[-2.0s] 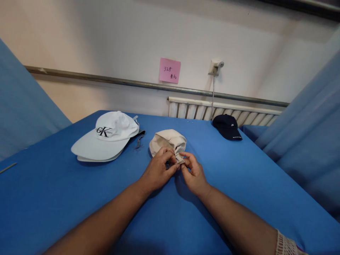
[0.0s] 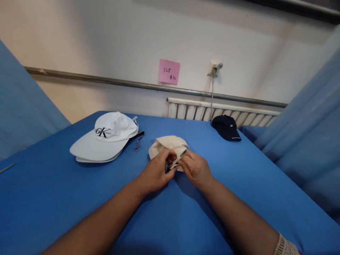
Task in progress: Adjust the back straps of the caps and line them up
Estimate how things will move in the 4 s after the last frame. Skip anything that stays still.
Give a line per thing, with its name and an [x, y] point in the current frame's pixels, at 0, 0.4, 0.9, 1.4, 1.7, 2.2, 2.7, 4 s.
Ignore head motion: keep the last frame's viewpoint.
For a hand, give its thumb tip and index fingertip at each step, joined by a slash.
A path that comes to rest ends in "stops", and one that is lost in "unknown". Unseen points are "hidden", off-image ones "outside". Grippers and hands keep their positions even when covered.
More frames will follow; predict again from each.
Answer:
left hand: [176, 168]/[177, 159] [173, 157]/[171, 157] [176, 163]/[177, 164] [177, 165]/[178, 161] [175, 166]/[178, 163] [175, 162]/[177, 162] [173, 161]/[177, 161] [169, 170]/[165, 173]
right hand: [180, 161]/[179, 164] [179, 165]/[176, 161] [180, 161]/[179, 162] [181, 161]/[181, 164] [179, 164]/[180, 166] [177, 161]/[180, 164] [176, 167]/[179, 168] [177, 172]/[170, 174]

